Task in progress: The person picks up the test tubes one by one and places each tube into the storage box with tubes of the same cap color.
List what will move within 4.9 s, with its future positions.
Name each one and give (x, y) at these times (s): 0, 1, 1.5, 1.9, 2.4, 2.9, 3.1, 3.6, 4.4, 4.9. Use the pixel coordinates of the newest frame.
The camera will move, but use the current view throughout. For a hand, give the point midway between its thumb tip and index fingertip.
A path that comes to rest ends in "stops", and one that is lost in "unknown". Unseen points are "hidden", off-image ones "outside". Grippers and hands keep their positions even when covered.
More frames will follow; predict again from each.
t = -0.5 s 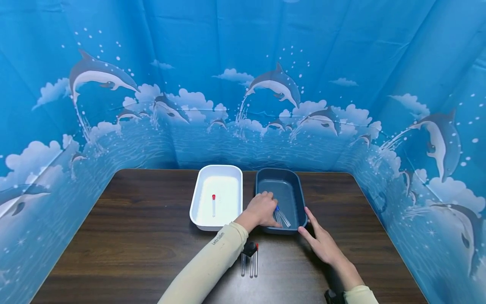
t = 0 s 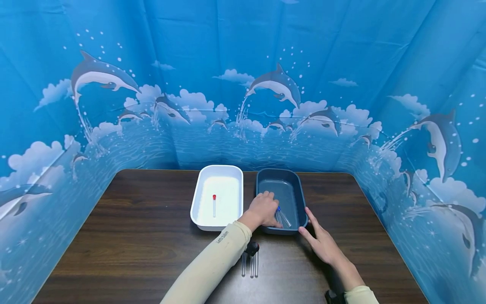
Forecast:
left hand: (274, 216) (273, 218) (273, 217) (275, 216) (277, 213) (277, 211) (277, 211) (273, 212) (251, 210) (222, 209)

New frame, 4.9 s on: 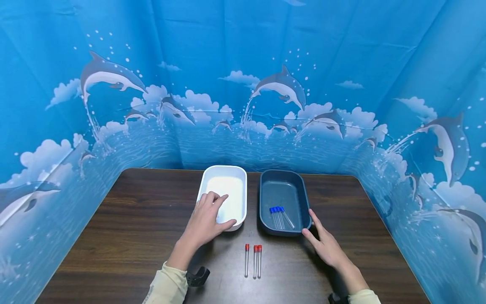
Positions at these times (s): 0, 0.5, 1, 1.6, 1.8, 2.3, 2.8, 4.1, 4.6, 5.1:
left hand: (226, 209) (202, 211) (194, 214) stops

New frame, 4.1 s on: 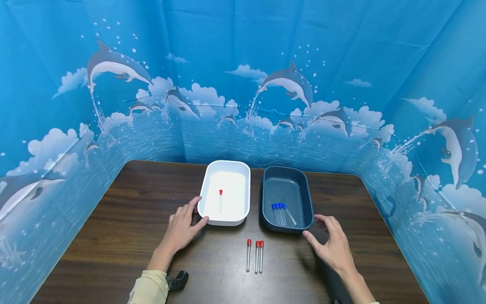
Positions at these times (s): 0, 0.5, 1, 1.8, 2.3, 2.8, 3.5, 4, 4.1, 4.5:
right hand: (304, 224) (267, 252) (258, 254) (253, 255) (251, 257) (252, 259) (253, 261) stops

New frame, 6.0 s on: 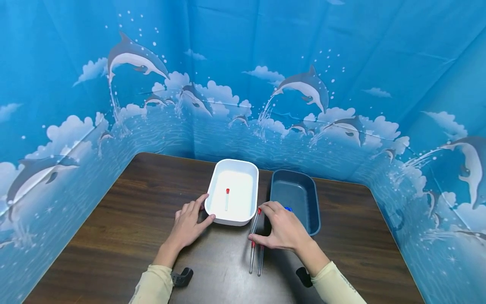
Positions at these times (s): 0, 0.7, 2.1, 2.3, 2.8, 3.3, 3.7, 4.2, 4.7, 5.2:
red-capped test tube: (256, 223) (246, 202) (232, 201) stops
right hand: (249, 222) (240, 203) (224, 202) (223, 205) (222, 205) (222, 206) (222, 205) (222, 205) (222, 203) (225, 201)

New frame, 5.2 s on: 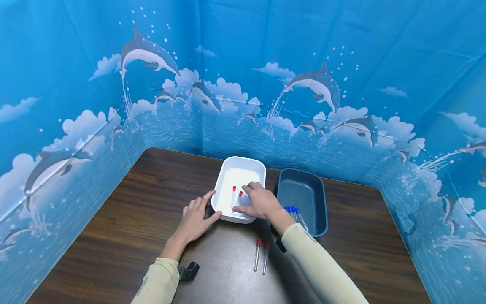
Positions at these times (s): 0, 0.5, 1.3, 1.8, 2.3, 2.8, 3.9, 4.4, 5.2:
right hand: (232, 198) (236, 200) (248, 222) (250, 239) (251, 251) (255, 255) (253, 257) (254, 258) (254, 251)

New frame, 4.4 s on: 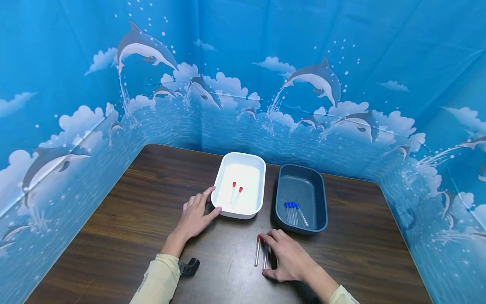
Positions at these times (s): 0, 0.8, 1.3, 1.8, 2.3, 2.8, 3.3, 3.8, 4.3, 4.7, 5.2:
red-capped test tube: (267, 257) (264, 252) (261, 239) (259, 219) (257, 203) (251, 199) (246, 196) (244, 196) (242, 198) (242, 198) hidden
right hand: (255, 253) (254, 247) (251, 234) (250, 215) (248, 200) (241, 196) (238, 193) (234, 192) (231, 194) stops

